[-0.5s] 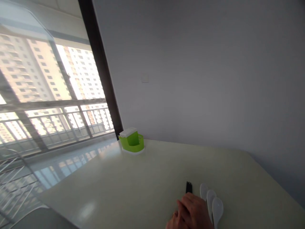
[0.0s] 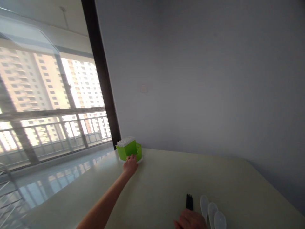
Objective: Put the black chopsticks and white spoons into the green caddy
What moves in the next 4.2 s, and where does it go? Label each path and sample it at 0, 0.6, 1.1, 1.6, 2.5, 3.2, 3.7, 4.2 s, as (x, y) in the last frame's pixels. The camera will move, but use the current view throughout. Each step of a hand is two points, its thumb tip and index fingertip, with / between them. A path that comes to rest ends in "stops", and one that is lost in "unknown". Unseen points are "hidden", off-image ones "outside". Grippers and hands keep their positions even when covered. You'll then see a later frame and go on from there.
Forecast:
green utensil caddy: (129, 150) (135, 153) (171, 165) (184, 170) (187, 172) stops
pair of black chopsticks: hidden hidden hidden hidden outside (164, 218) (173, 208) (177, 215)
left hand: (136, 164)/(137, 157) (140, 160)/(142, 160) (184, 174)/(185, 175) (208, 181)/(209, 182) (180, 224)/(179, 223) (164, 218)/(164, 218) (172, 200)/(173, 194) (179, 219)/(181, 217)
right hand: (177, 218)/(181, 226) (177, 218)/(182, 224) (169, 223)/(177, 228) (178, 228)/(176, 227) (183, 218)/(184, 226) (180, 221)/outside outside outside

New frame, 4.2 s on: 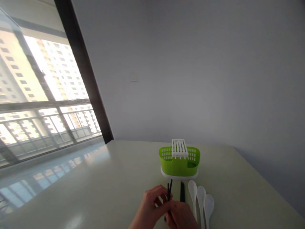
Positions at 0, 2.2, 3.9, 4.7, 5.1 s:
pair of black chopsticks: (169, 200) (171, 149) stops
pair of black chopsticks: (182, 200) (182, 200) (148, 197) (170, 196) (152, 156)
left hand: (171, 203)/(172, 201) (164, 149)/(163, 145) (159, 187)/(162, 188) (171, 188)/(173, 187) (155, 153)/(156, 151)

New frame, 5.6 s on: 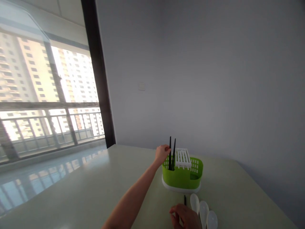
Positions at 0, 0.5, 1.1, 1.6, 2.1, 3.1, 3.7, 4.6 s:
pair of black chopsticks: (185, 202) (185, 202) (185, 202) (154, 219) (163, 189) (156, 155) (170, 156) (169, 157)
left hand: (170, 149)/(170, 149) (171, 151)/(171, 148) (181, 215)/(181, 216) (162, 206)/(165, 208) (161, 191)/(163, 193) (157, 154)/(157, 153) (170, 152)/(170, 153) (174, 179)/(174, 182)
right hand: (175, 216)/(170, 215) (173, 217)/(169, 216) (175, 219)/(176, 228) (173, 218)/(177, 228) (170, 219)/(169, 210) (176, 215)/(173, 201) (175, 214)/(172, 214) (175, 226)/outside

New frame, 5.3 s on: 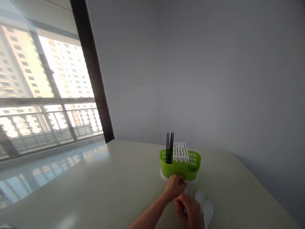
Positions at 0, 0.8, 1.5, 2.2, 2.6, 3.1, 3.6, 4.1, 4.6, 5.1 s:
white spoon: (188, 190) (169, 181) (164, 152) (164, 151) (164, 151) (164, 151) (164, 151) hidden hidden hidden
white spoon: (200, 200) (200, 200) (200, 200) (200, 200) (199, 209) (186, 201) (165, 168) (165, 149) (164, 152) (164, 153)
left hand: (184, 184)/(184, 185) (163, 175)/(166, 171) (163, 147)/(162, 148) (162, 162)/(162, 159) (178, 194)/(180, 198) (180, 194)/(181, 189) (157, 162)/(156, 161) (163, 145)/(162, 145) (162, 149)/(161, 147) (162, 173)/(162, 170)
right hand: (177, 201)/(178, 206) (174, 198)/(173, 193) (175, 196)/(173, 194) (189, 188)/(188, 188) (201, 194)/(202, 198) (187, 188)/(185, 186) (172, 204)/(170, 198) (175, 200)/(173, 202) (175, 201)/(173, 205) (191, 190)/(189, 185)

